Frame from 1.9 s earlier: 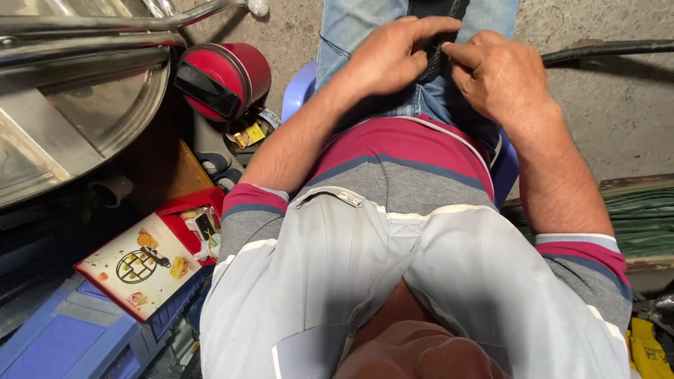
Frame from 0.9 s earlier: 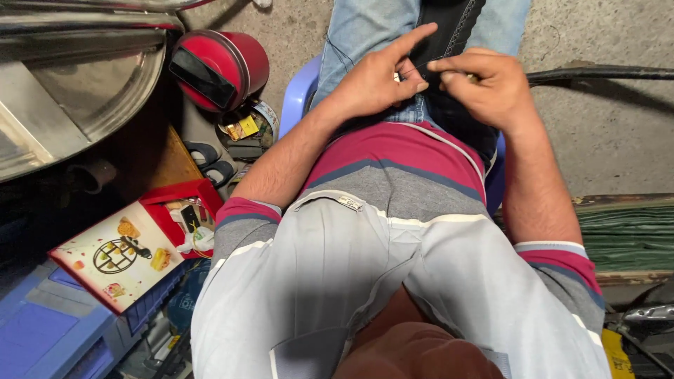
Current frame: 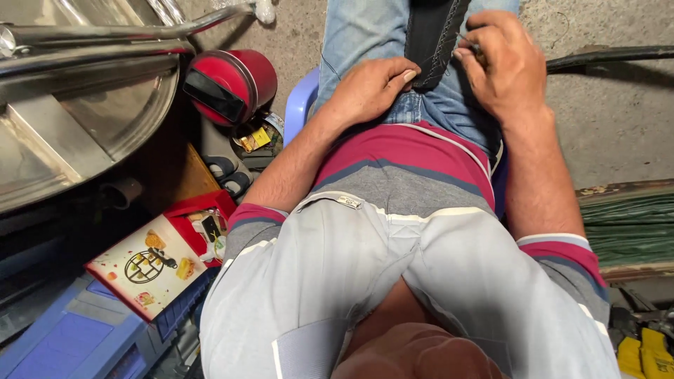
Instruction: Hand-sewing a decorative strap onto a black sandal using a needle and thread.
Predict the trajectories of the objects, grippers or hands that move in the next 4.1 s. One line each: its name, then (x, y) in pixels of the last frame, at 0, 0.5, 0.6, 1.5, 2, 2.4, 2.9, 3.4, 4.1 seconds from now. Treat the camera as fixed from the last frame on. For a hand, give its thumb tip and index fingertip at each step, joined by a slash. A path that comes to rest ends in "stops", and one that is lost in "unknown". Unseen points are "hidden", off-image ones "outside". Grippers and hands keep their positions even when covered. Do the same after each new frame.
black sandal: (434, 37) (440, 33) (439, 41) (436, 35) (434, 34) (440, 25) (436, 26) (434, 37) (440, 26)
brass-handled stitching awl: (473, 47) (485, 59) (486, 54) (469, 56) (452, 56) (453, 53) (451, 52) (440, 59) (447, 63)
black sewing thread: (434, 61) (437, 59) (430, 64) (430, 57) (417, 52) (353, 30) (351, 39) (421, 58) (339, 54)
left hand: (413, 73)/(419, 75) (411, 93)/(426, 101) (392, 94)/(401, 105) (420, 57)/(423, 62) (389, 35)/(398, 17) (438, 66)/(431, 57) (438, 62)/(438, 62) (399, 86)/(400, 89) (425, 70)/(458, 42)
right hand: (459, 51)/(469, 43) (467, 54)/(471, 57) (465, 55)/(471, 57) (463, 62)/(459, 31) (472, 62)/(451, 49) (476, 62)/(452, 47) (461, 59)/(448, 43) (446, 70)/(441, 55) (455, 81)/(444, 55)

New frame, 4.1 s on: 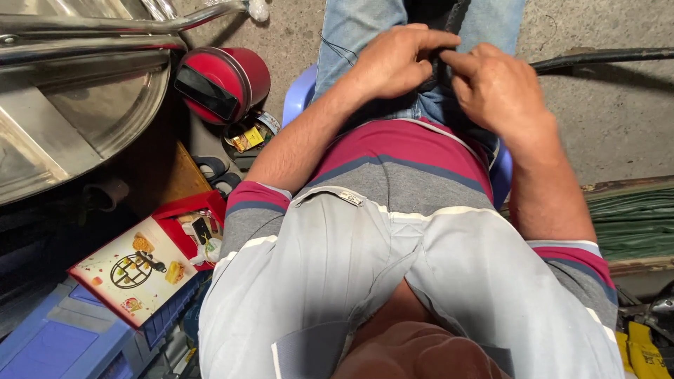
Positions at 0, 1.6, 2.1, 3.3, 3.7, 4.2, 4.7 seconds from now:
black sandal: (439, 23) (431, 36) (431, 37) (430, 38) (434, 26) (435, 21) (440, 31)
brass-handled stitching awl: (447, 59) (664, 46) (478, 57) (443, 56) (444, 50) (451, 49) (448, 53)
black sewing thread: (339, 51) (462, 48) (420, 33) (415, 53) (353, 25) (351, 31) (433, 52)
left hand: (425, 66)/(457, 38) (399, 64)/(406, 55) (366, 17)/(387, 30) (374, 35)/(378, 15) (432, 64)/(429, 60) (443, 61)/(443, 58) (423, 64)/(428, 66)
right hand: (455, 77)/(444, 52) (673, 26)/(660, 23) (457, 58)/(454, 53) (463, 64)/(444, 51) (467, 63)/(444, 47) (466, 56)/(453, 42) (457, 60)/(451, 48)

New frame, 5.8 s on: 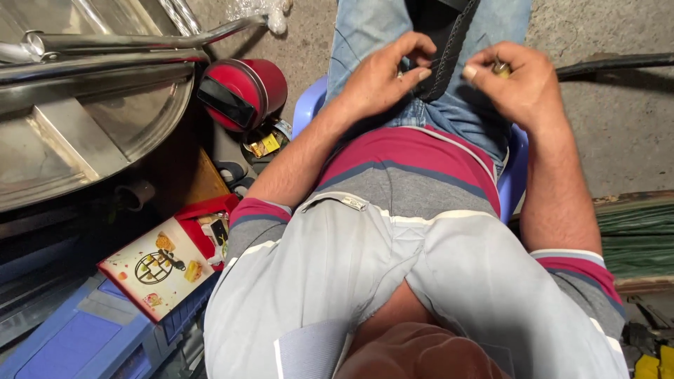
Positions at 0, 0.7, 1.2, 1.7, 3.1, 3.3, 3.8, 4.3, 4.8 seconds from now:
brass-handled stitching awl: (499, 68) (489, 64) (492, 42) (509, 44) (485, 49) (461, 60) (455, 62) stops
black sewing thread: (448, 63) (439, 60) (432, 46) (438, 60) (427, 51) (338, 35) (350, 50) (349, 59) (433, 56)
left hand: (425, 74)/(431, 52) (424, 68)/(427, 49) (408, 55)/(418, 46) (405, 74)/(410, 70) (406, 46)/(406, 51) (291, 5)/(279, 7) (442, 70)/(436, 61) (444, 67)/(440, 64) (413, 71)/(417, 73)
right hand: (468, 71)/(472, 68) (458, 66)/(465, 68) (477, 33)/(474, 41) (522, 47)/(530, 10) (478, 67)/(471, 44) (472, 75)/(463, 53) (479, 72)/(457, 53) (470, 63)/(457, 48) (457, 68)/(453, 53)

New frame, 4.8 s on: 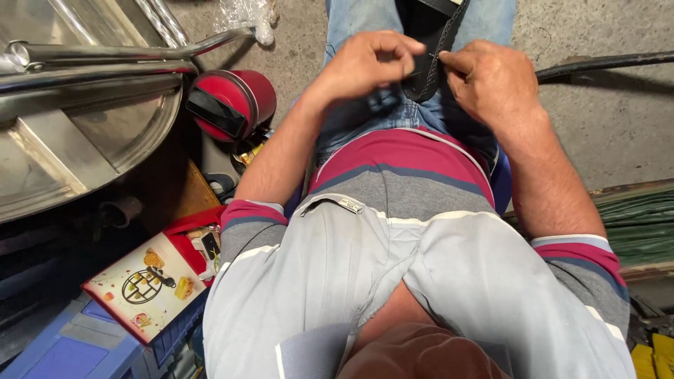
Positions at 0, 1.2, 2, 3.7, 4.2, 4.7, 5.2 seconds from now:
black sandal: (430, 37) (432, 25) (429, 38) (433, 40) (445, 42) (434, 38) (432, 43)
brass-handled stitching awl: (442, 59) (446, 60) (479, 62) (646, 20) (478, 61) (474, 56) (472, 47)
black sewing thread: (427, 55) (335, 63) (411, 49) (469, 45) (436, 55) (420, 48) (408, 42)
left hand: (407, 70)/(411, 72) (423, 66)/(455, 35) (379, 9)/outside (418, 64)/(418, 32) (414, 83)/(424, 89) (416, 56)/(437, 46) (370, 25)/(373, 24)
right hand: (448, 67)/(443, 53) (448, 67)/(443, 51) (456, 65)/(459, 65) (593, 23)/outside (459, 60)/(467, 62) (454, 59)/(460, 57) (473, 64)/(463, 42)

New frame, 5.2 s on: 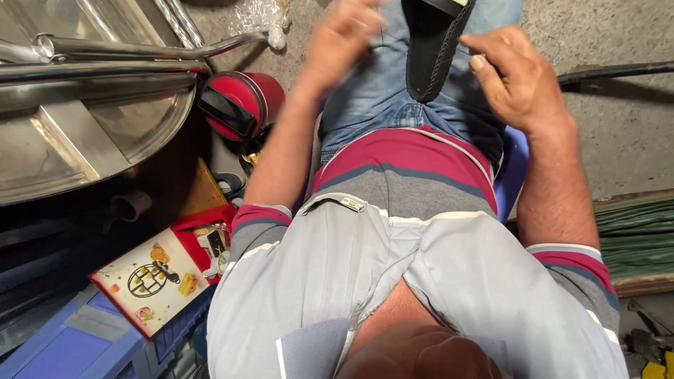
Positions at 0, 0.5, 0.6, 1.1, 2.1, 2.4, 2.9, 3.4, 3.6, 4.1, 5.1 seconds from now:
black sandal: (433, 44) (439, 41) (439, 31) (438, 34) (441, 36) (438, 40) (435, 36) (434, 29) (435, 38) (438, 40) (428, 58)
brass-handled stitching awl: (472, 48) (451, 57) (452, 55) (454, 54) (450, 53) (491, 55) (488, 60) (443, 64) (512, 19) (493, 31) (463, 63)
black sewing thread: (411, 44) (432, 52) (351, 37) (352, 43) (347, 44) (465, 55) (442, 56) (424, 62) (449, 35) (435, 55) hidden
left hand: (374, 27)/(377, 26) (424, 54)/(428, 37) (438, 63)/(435, 52) (445, 62)/(444, 60) (424, 56)/(432, 38) (439, 56)/(467, 29) (423, 65)/(428, 41) (420, 67)/(419, 43) (416, 38)/(417, 40) (410, 72)/(417, 61) (421, 60)/(433, 47)
right hand: (472, 66)/(463, 44) (474, 67)/(454, 52) (473, 66)/(454, 49) (467, 62)/(455, 47) (456, 62)/(451, 49) (505, 75)/(483, 53) (461, 59)/(464, 61) (435, 63)/(431, 54) (519, 12)/(508, 24) (484, 46)/(486, 25) (451, 60)/(451, 55)

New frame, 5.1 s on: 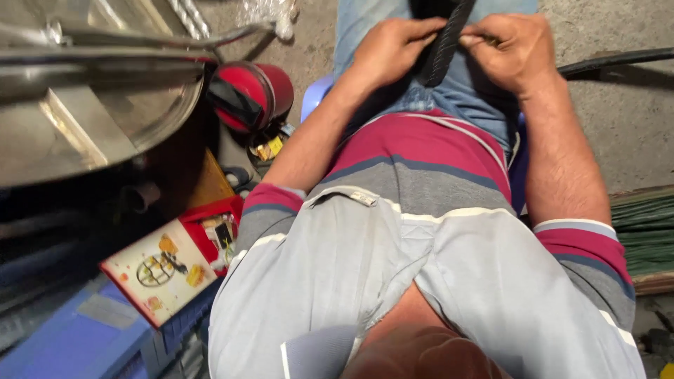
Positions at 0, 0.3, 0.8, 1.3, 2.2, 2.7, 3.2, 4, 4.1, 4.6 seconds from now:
black sandal: (442, 32) (412, 25) (412, 25) (412, 25) (412, 25) outside (443, 6) (445, 19) stops
brass-handled stitching awl: (479, 39) (471, 44) (503, 39) (507, 42) (503, 30) (483, 41) (508, 7) (478, 19) (474, 20) (454, 29)
black sewing thread: hidden hidden (427, 38) (427, 38) (436, 28) (464, 40) (420, 37) (356, 32) stops
left hand: (434, 36)/(447, 22) (359, 43)/(369, 23) (232, 82)/(198, 90) (231, 82)/(203, 92) (399, 39)/(396, 10) (424, 35)/(433, 32) unknown
right hand: (466, 36)/(466, 31) (450, 39)/(449, 36) (477, 33)/(475, 32) (479, 41)/(478, 38) (478, 30)/(476, 28) (458, 37)/(455, 38) (482, 11)/outside (479, 15)/outside (485, 20)/outside (474, 40)/(456, 26)

